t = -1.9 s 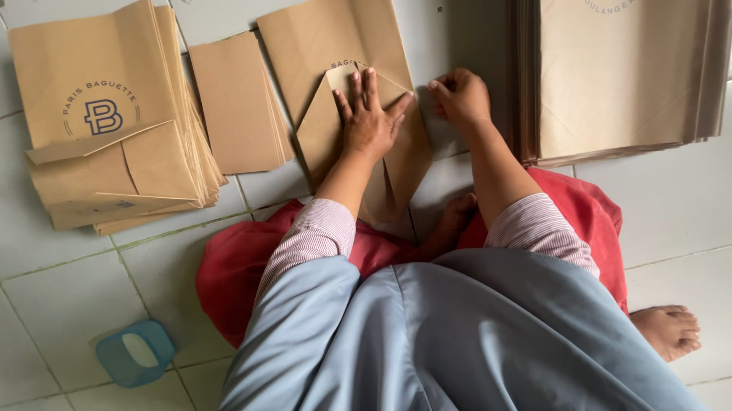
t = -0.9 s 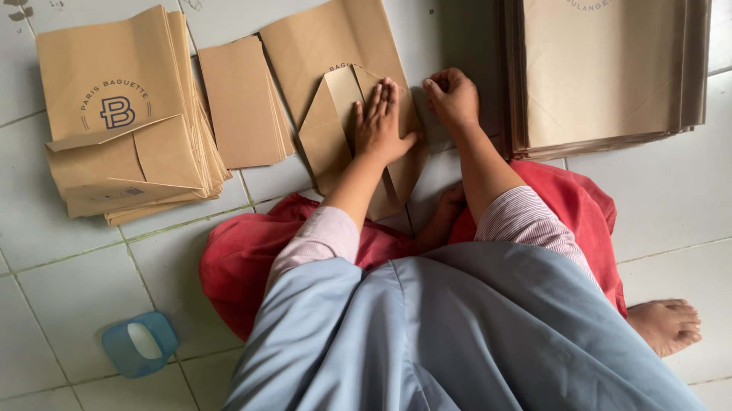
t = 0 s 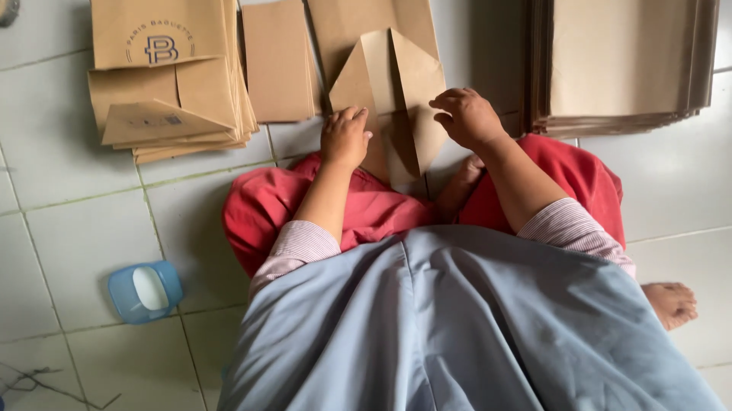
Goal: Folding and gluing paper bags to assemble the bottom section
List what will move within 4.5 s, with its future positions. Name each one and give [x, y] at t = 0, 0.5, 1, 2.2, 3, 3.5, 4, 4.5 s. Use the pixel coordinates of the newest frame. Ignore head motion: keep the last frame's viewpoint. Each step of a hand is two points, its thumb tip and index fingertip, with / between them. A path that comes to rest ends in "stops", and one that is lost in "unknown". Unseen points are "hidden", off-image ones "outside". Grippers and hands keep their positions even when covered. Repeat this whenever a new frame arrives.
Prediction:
brown printed paper bag: [380, 66] [383, 71] [372, 60] [399, 55] [391, 55] [374, 65] [385, 64] [385, 64]
plain brown cardboard insert: [277, 60] [277, 60] [277, 60] [284, 65] [285, 64] [281, 32] [466, 71] [402, 96]
left hand: [370, 135]/[366, 110] [367, 155]/[363, 143] [383, 129]/[350, 96] [398, 119]/[374, 91] [379, 126]/[371, 95] [395, 119]/[364, 89] [373, 116]/[353, 85] [374, 119]/[353, 86]
right hand: [433, 114]/[430, 103] [432, 143]/[427, 134] [368, 96]/[363, 84] [276, 48]/[281, 3] [278, 29]/[291, 5] outside [524, 64]/[522, 54] [455, 90]/[452, 83]

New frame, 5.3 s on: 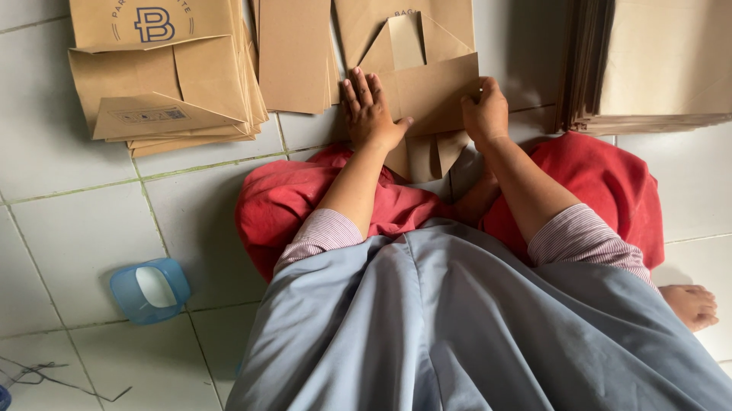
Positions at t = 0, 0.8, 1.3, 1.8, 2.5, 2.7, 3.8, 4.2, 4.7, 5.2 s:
left hand: [411, 119]/[371, 73] [407, 123]/[370, 73] [389, 124]/[370, 76] [408, 122]/[370, 74] [427, 123]/[437, 105] [433, 114]/[440, 102] [391, 107]/[392, 70] [441, 121]/[444, 81] [464, 108]/[455, 73] [386, 93]/[388, 68]
right hand: [469, 99]/[471, 86] [472, 83]/[459, 84] [446, 116]/[450, 97] [490, 95]/[503, 77] [479, 100]/[485, 75] [480, 99]/[484, 76] [454, 84]/[449, 60] [457, 80]/[456, 55] [454, 83]/[454, 57] [429, 107]/[435, 71]

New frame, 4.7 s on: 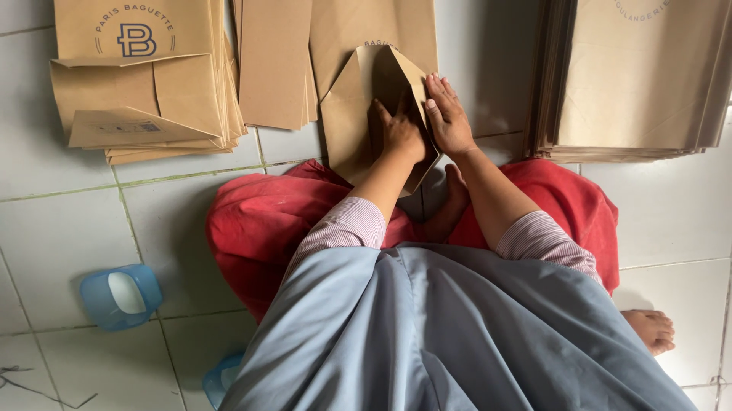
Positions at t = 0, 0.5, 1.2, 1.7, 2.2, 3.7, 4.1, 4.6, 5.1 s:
brown printed paper bag: [375, 75] [380, 78] [396, 76] stops
left hand: [439, 125]/[431, 92] [364, 107]/[366, 83] [369, 105]/[377, 86] [357, 100]/[361, 70] [359, 99]/[362, 101] [383, 132]/[383, 116] [388, 113]/[394, 96] [389, 146]/[384, 111] [389, 150]/[379, 109]
right hand: [428, 101]/[428, 77] [403, 122]/[411, 88] [436, 99]/[424, 85] [430, 93]/[436, 63] [444, 84]/[441, 85] [410, 129]/[402, 99] [400, 127]/[395, 97] [437, 117]/[451, 85] [382, 155]/[383, 117]

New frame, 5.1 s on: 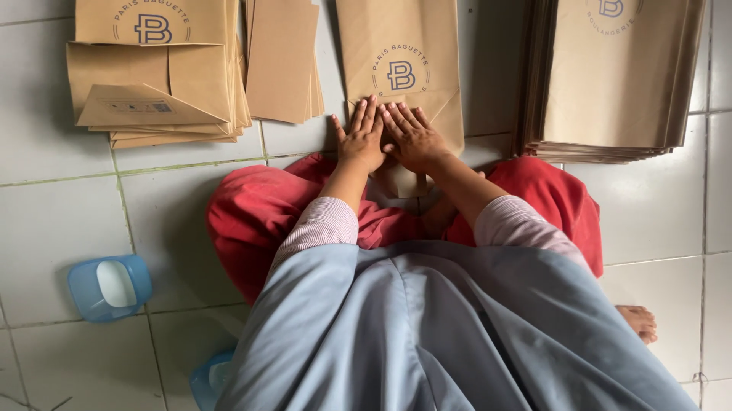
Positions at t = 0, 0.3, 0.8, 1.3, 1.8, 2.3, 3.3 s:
left hand: [390, 147]/[381, 109] [393, 147]/[382, 107] [392, 136]/[395, 105] [395, 142]/[406, 121] [400, 151]/[405, 123] [398, 131]/[393, 104] [394, 129]/[396, 107]
right hand: [383, 151]/[384, 116] [399, 165]/[391, 140] [436, 161]/[417, 143] [430, 166]/[425, 156] [424, 154]/[424, 149] [427, 126]/[430, 119] [422, 117]/[428, 108]

